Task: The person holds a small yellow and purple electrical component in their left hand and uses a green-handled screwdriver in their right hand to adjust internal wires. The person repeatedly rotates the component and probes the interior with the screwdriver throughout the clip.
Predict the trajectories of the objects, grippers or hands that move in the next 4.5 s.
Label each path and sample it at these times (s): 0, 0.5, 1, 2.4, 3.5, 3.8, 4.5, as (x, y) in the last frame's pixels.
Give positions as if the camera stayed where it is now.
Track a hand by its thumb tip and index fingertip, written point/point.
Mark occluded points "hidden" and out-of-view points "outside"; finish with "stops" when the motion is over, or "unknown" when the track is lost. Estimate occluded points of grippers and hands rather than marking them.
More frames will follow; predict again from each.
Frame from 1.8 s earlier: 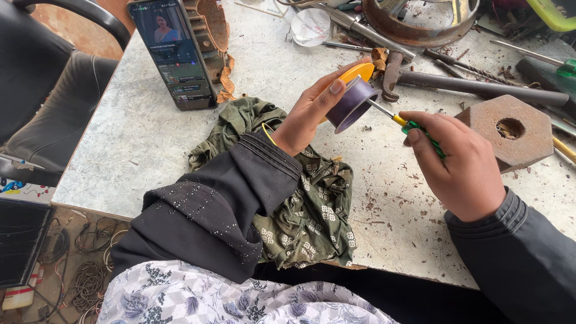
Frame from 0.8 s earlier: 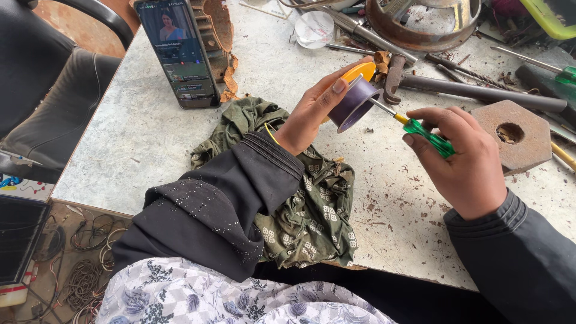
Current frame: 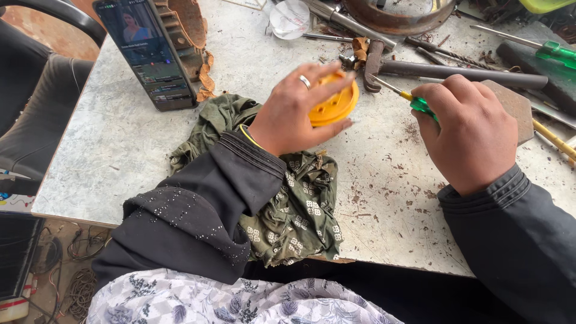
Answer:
yellow and purple electrical reel: (331, 99) (322, 75) (319, 83) (322, 84) (335, 97) (333, 93) (334, 92)
small green-handled screwdriver with yellow collar: (414, 100) (405, 103) (388, 112) (398, 101) (379, 128) (379, 132) (387, 143)
left hand: (348, 125)/(351, 76) (332, 88)/(332, 49) (284, 51)/(332, 57) (294, 62)/(334, 58) (320, 79)/(350, 74) (317, 77)/(346, 66) (333, 99)/(342, 53)
right hand: (415, 106)/(416, 95) (409, 116)/(409, 99) (386, 129)/(388, 103) (405, 117)/(402, 98) (387, 139)/(371, 116) (387, 143)/(368, 119) (404, 140)/(368, 139)

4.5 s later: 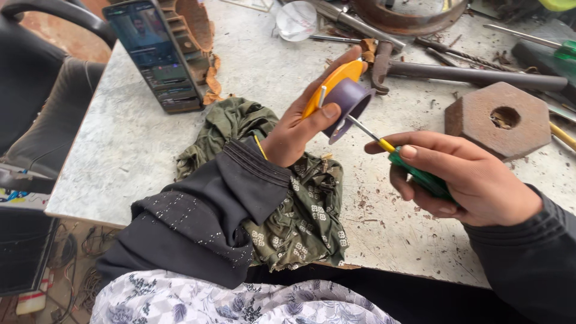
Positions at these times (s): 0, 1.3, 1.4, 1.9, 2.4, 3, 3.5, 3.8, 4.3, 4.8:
yellow and purple electrical reel: (339, 100) (341, 113) (341, 114) (342, 118) (345, 119) (347, 117) (343, 113) stops
small green-handled screwdriver with yellow collar: (394, 153) (395, 140) (390, 144) (407, 139) (396, 149) (380, 167) (378, 171) (377, 171) (381, 179) (390, 157)
left hand: (337, 107)/(348, 60) (332, 98)/(359, 67) (332, 95)/(361, 70) (340, 104)/(359, 79) (339, 103)/(361, 78) (337, 98)/(365, 83) (334, 103)/(356, 72) (329, 102)/(349, 65) (340, 124)/(352, 75) (342, 117)/(350, 68)
right hand: (411, 150)/(374, 148) (400, 155)/(393, 127) (394, 161)/(387, 131) (418, 160)/(390, 122) (401, 162)/(382, 133) (396, 163)/(372, 173) (397, 158)/(369, 176) (394, 159)/(367, 174) (395, 174)/(370, 176) (387, 171)/(378, 144)

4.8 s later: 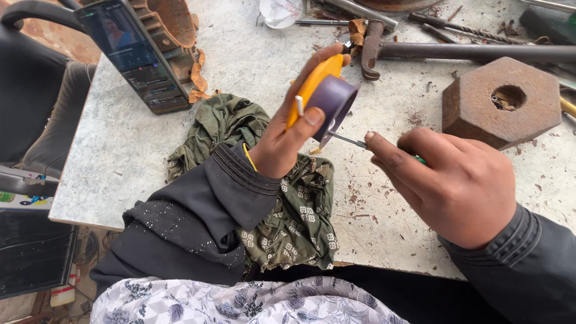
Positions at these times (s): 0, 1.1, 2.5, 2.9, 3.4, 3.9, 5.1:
yellow and purple electrical reel: (324, 102) (329, 106) (319, 100) (314, 103) (312, 102) (311, 103) (311, 98)
small green-handled screwdriver with yellow collar: (378, 149) (364, 168) (374, 149) (373, 149) (375, 146) (378, 142) (379, 149)
left hand: (321, 111)/(329, 56) (313, 103)/(337, 57) (314, 107)/(322, 56) (314, 111)/(316, 61) (332, 137)/(315, 64) (332, 136)/(311, 62) (331, 127)/(308, 58)
right hand: (376, 165)/(364, 137) (374, 164)/(349, 179) (381, 163)/(361, 133) (382, 164)/(358, 131) (379, 170)/(357, 129) (382, 154)/(382, 128) (375, 168)/(379, 136)

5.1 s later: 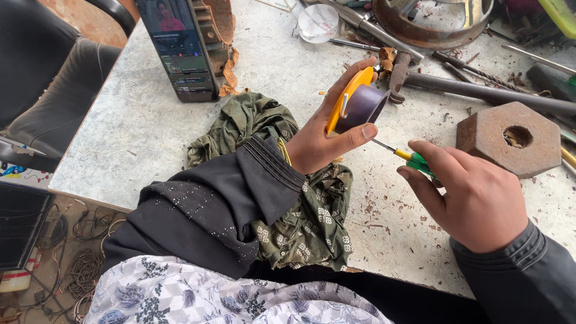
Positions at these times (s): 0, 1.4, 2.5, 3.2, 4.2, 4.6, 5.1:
yellow and purple electrical reel: (358, 103) (355, 102) (352, 102) (357, 104) (359, 98) (356, 80) (356, 97)
small green-handled screwdriver with yellow collar: (410, 158) (407, 160) (406, 158) (411, 161) (443, 135) (439, 132) (434, 146)
left hand: (373, 132)/(363, 66) (369, 132)/(363, 69) (369, 132)/(361, 67) (373, 135)/(365, 70) (373, 134)/(374, 65) (369, 114)/(368, 46) (346, 90)/(380, 56)
right hand: (405, 175)/(413, 147) (413, 167)/(410, 155) (406, 175)/(412, 153) (415, 166)/(411, 153) (443, 141)/(457, 143) (439, 145)/(453, 134) (424, 160)/(442, 141)

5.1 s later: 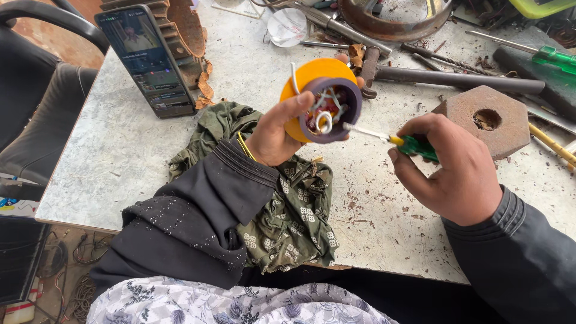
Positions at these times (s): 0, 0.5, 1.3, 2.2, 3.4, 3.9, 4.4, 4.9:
yellow and purple electrical reel: (322, 101) (343, 126) (336, 122) (325, 96) (268, 90) (301, 112) (309, 114) (324, 111)
small green-handled screwdriver with yellow collar: (400, 142) (350, 170) (346, 160) (398, 134) (347, 129) (380, 101) (382, 138) (387, 135)
left hand: (310, 96)/(342, 61) (335, 125)/(365, 98) (339, 114)/(368, 112) (323, 97)/(333, 75) (249, 71)/(269, 64) (280, 97)/(304, 88) (290, 102)/(329, 88) (320, 111)/(332, 74)
right hand: (392, 156)/(406, 136) (348, 156)/(342, 135) (339, 143)/(335, 129) (380, 129)/(384, 114) (331, 136)/(326, 134) (361, 108)/(362, 104) (390, 154)/(378, 141) (387, 150)/(386, 133)

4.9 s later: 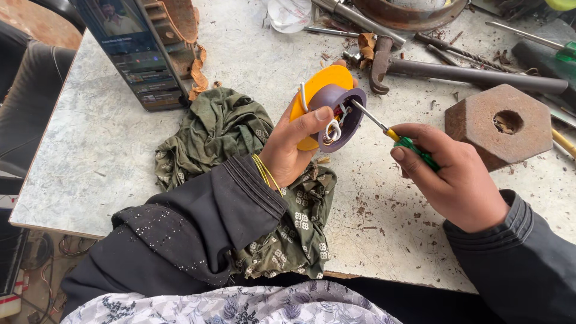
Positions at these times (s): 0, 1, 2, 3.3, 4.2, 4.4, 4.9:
yellow and purple electrical reel: (329, 110) (329, 116) (334, 120) (339, 123) (326, 111) (328, 114) (328, 116)
small green-handled screwdriver with yellow collar: (396, 138) (391, 141) (396, 142) (393, 153) (390, 136) (397, 128) (393, 137)
left hand: (325, 110)/(340, 69) (341, 122)/(341, 71) (343, 131)/(343, 79) (349, 136)/(354, 83) (329, 112)/(335, 70) (332, 110)/(336, 69) (332, 118)/(337, 75)
right hand: (396, 155)/(395, 136) (396, 149)/(380, 135) (397, 146)/(384, 138) (385, 157)/(381, 135) (393, 155)/(384, 128) (403, 146)/(385, 125) (401, 150)/(390, 130)

